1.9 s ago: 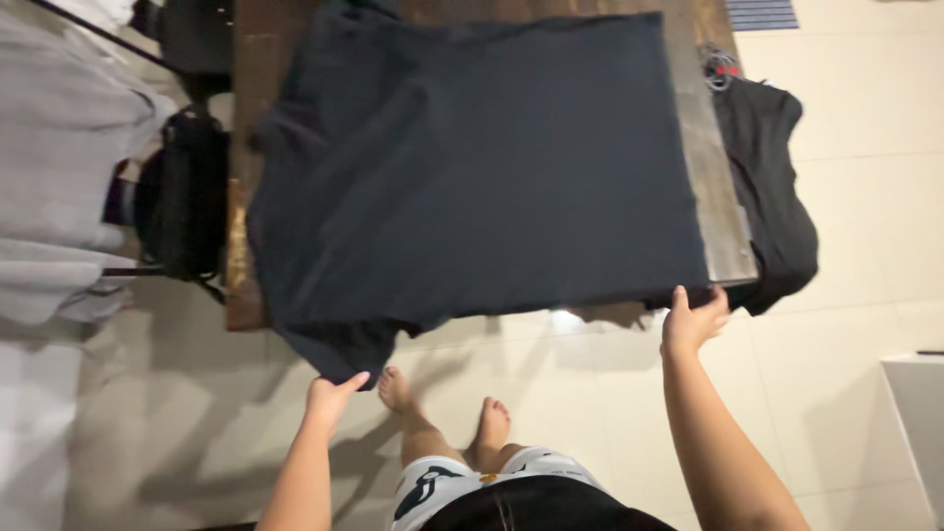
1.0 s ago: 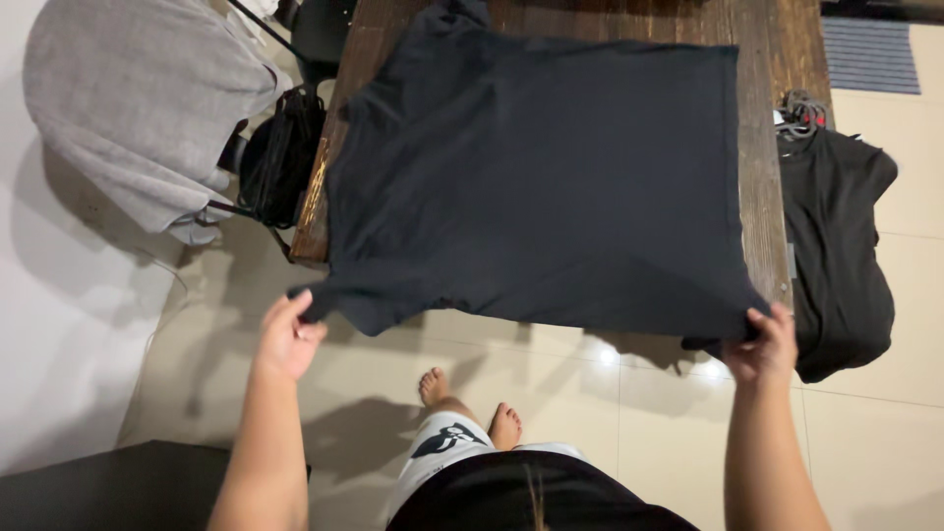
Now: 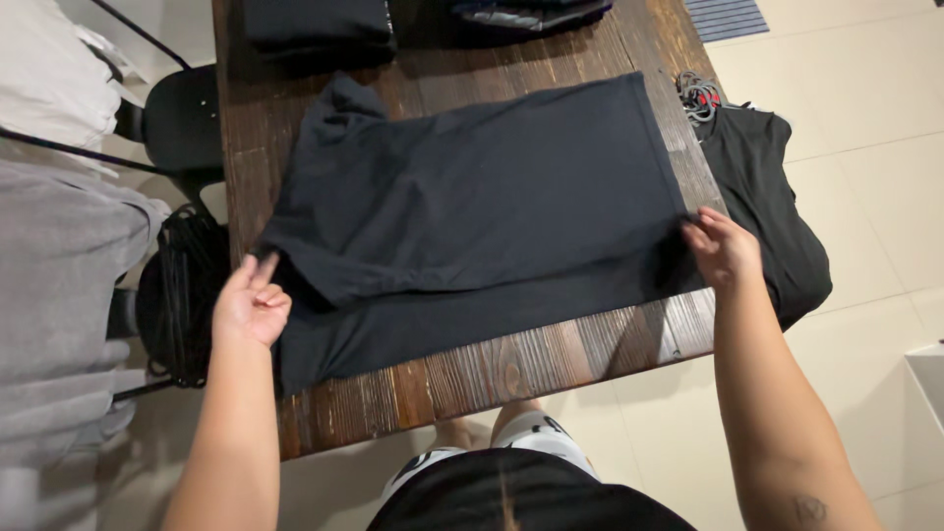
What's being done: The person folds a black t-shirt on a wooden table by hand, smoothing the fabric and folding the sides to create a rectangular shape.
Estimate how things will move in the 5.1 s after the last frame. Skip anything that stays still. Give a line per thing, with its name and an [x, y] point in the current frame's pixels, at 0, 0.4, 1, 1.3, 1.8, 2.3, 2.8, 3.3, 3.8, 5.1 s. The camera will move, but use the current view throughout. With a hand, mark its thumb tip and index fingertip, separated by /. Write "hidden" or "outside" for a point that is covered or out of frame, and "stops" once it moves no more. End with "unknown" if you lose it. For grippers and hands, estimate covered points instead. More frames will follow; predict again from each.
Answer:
black t-shirt: [479, 218] [476, 225] [487, 213] [485, 223] [452, 248] [445, 251] [444, 253] [446, 246] [458, 234] [469, 228]
left hand: [250, 258]/[257, 263] [277, 344]/[256, 336] [290, 356]/[278, 345] [293, 382]/[276, 361] [290, 398]/[288, 381] [269, 401]/[269, 387] [265, 392]/[270, 373] [264, 340]/[258, 329] [369, 271]/[378, 263] [274, 371]/[247, 370]
right hand: [706, 220]/[699, 209] [680, 265]/[701, 253] [690, 252]/[713, 250] [626, 237]/[635, 228] [313, 299]/[305, 281] [344, 254]/[346, 240] [351, 214]/[355, 198] [516, 283]/[505, 263] [623, 240]/[610, 224] [601, 247]/[606, 225]

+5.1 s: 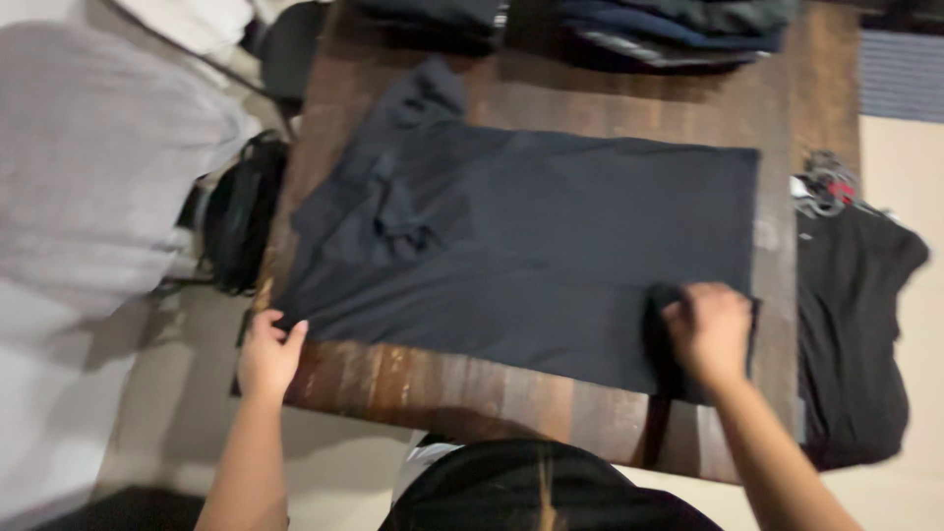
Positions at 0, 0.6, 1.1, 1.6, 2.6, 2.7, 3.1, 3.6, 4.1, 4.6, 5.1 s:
black t-shirt: [531, 248] [523, 261] [498, 258] [504, 261] [496, 262] [504, 261] [490, 254] [494, 258] [505, 251] [511, 253] [514, 258]
left hand: [299, 324]/[275, 314] [293, 333]/[283, 328] [347, 209]/[344, 188] [383, 186]/[384, 157] [328, 299]/[326, 300] [340, 286]/[330, 282] [315, 271]/[313, 262] [321, 265]/[323, 263] [330, 266]/[327, 275] [339, 274]/[332, 271] [358, 265]/[346, 254]
right hand: [666, 314]/[681, 294] [560, 373]/[556, 330] [389, 241]/[370, 219] [429, 224]/[430, 212] [438, 294]/[441, 291] [442, 277]/[452, 272] [412, 293]/[412, 279] [405, 282]/[407, 270] [406, 284]/[411, 265] [420, 273]/[424, 261] [498, 272]/[497, 253]

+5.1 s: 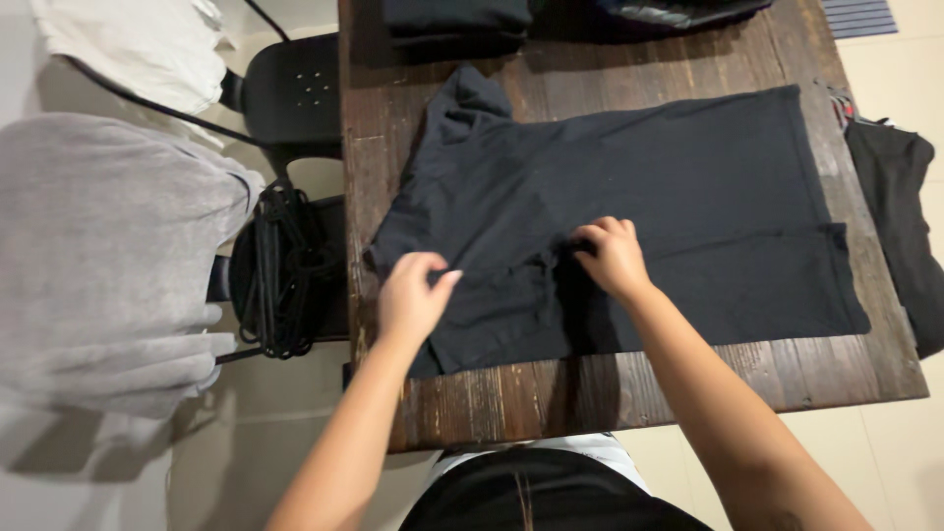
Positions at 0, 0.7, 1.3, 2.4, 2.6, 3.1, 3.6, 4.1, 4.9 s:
black t-shirt: [608, 233] [598, 220] [603, 220] [601, 222] [611, 217] [599, 231] [620, 226] [595, 234] [573, 234]
left hand: [458, 276]/[441, 268] [529, 249]/[522, 249] [521, 311]/[526, 292] [603, 256]/[602, 233] [611, 242]/[615, 223] [669, 306]/[676, 266] [501, 308]/[499, 303] [377, 333]/[368, 334] [468, 136]/[441, 106]
right hand: [580, 254]/[576, 236] [542, 289]/[549, 285] [541, 312]/[555, 313] [807, 230]/[800, 208] [829, 219]/[822, 197] [750, 286]/[769, 246] [652, 296]/[648, 267] [570, 317]/[559, 285] [721, 140]/[716, 132]

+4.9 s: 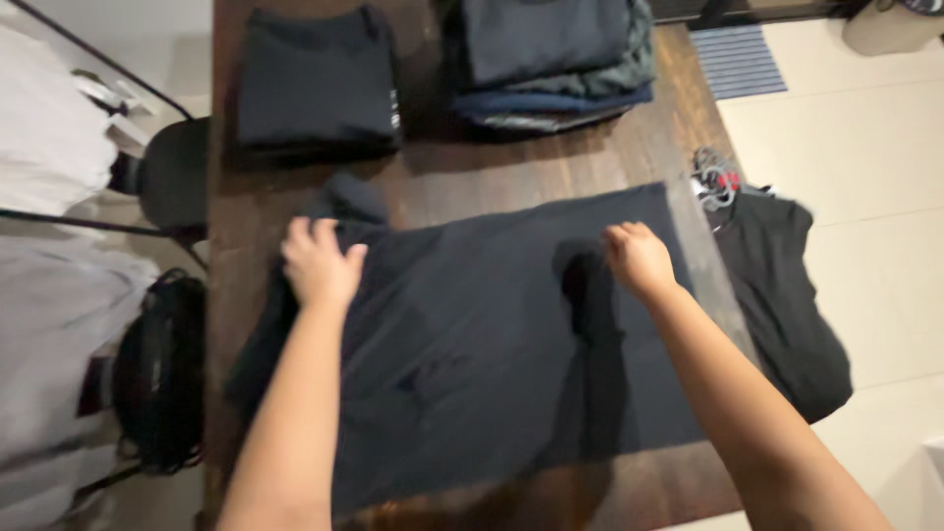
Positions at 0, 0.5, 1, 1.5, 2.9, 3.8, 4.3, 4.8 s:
black t-shirt: [472, 347] [510, 320] [519, 319] [507, 326] [499, 366] [479, 372] [460, 391] [435, 403]
left hand: [359, 252]/[328, 226] [355, 214]/[332, 203] [357, 215]/[351, 207] [371, 210]/[353, 199] [305, 338]/[300, 308] [315, 364]/[314, 345] [313, 382]/[302, 360] [254, 353]/[244, 339]
right hand: [612, 245]/[606, 236] [664, 176]/[660, 171] [647, 184]/[650, 185] [656, 189]/[638, 173] [712, 292]/[704, 285] [692, 319]/[682, 306] [331, 373]/[316, 335] [330, 373]/[332, 353]

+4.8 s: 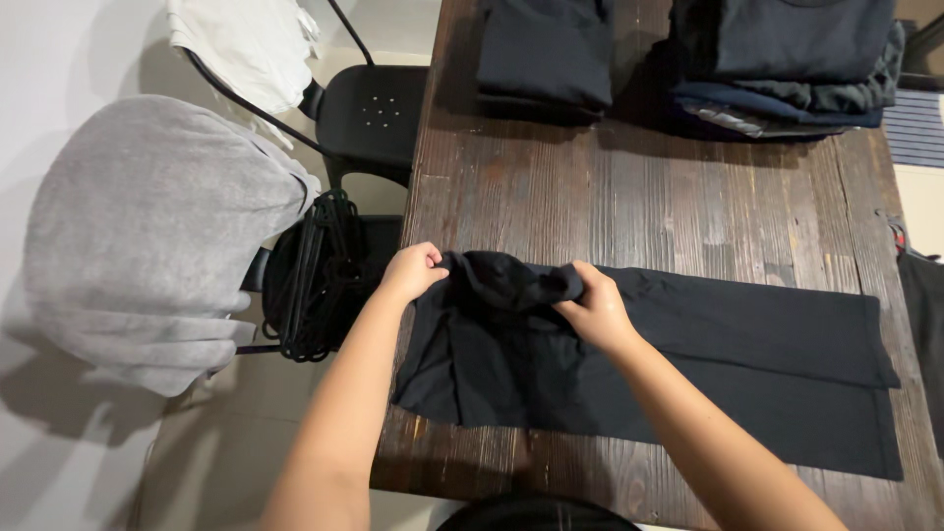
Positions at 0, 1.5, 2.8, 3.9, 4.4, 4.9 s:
black t-shirt: [634, 354] [633, 346] [670, 344] [663, 346] [676, 345] [677, 341]
left hand: [443, 275]/[435, 260] [425, 275]/[428, 259] [600, 323]/[604, 312] [622, 326]/[628, 322] [610, 327]/[616, 321] [609, 323]/[611, 314]
right hand: [553, 301]/[559, 283] [476, 350]/[469, 338] [741, 349]/[733, 338] [859, 363]/[853, 349] [886, 368]/[886, 359] [894, 371]/[895, 361]

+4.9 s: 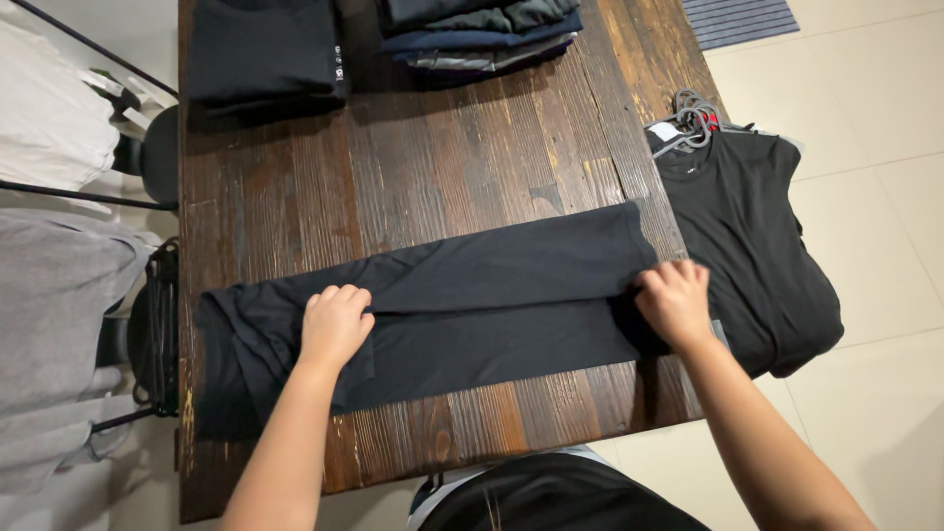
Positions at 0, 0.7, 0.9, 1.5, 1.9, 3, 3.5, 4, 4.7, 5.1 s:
black t-shirt: [435, 316] [464, 300] [457, 314] [445, 313] [464, 321] [419, 336] [428, 340] [421, 345] [431, 356] [457, 361]
left hand: [368, 315]/[364, 306] [604, 353]/[621, 333] [635, 314]/[644, 282] [511, 369]/[513, 339] [291, 370]/[274, 362] [320, 409]/[325, 399] [311, 415]/[304, 401] [346, 397]/[343, 379] [233, 329]/[245, 317] [231, 333]/[239, 333]
right hand: [649, 290]/[643, 281] [675, 249]/[674, 241] [670, 245]/[666, 236] [663, 301]/[656, 295] [494, 330]/[486, 322] [358, 360]/[330, 349] [438, 380]/[432, 372] [371, 410]/[361, 369] [352, 378]/[355, 372] [360, 311]/[363, 303]

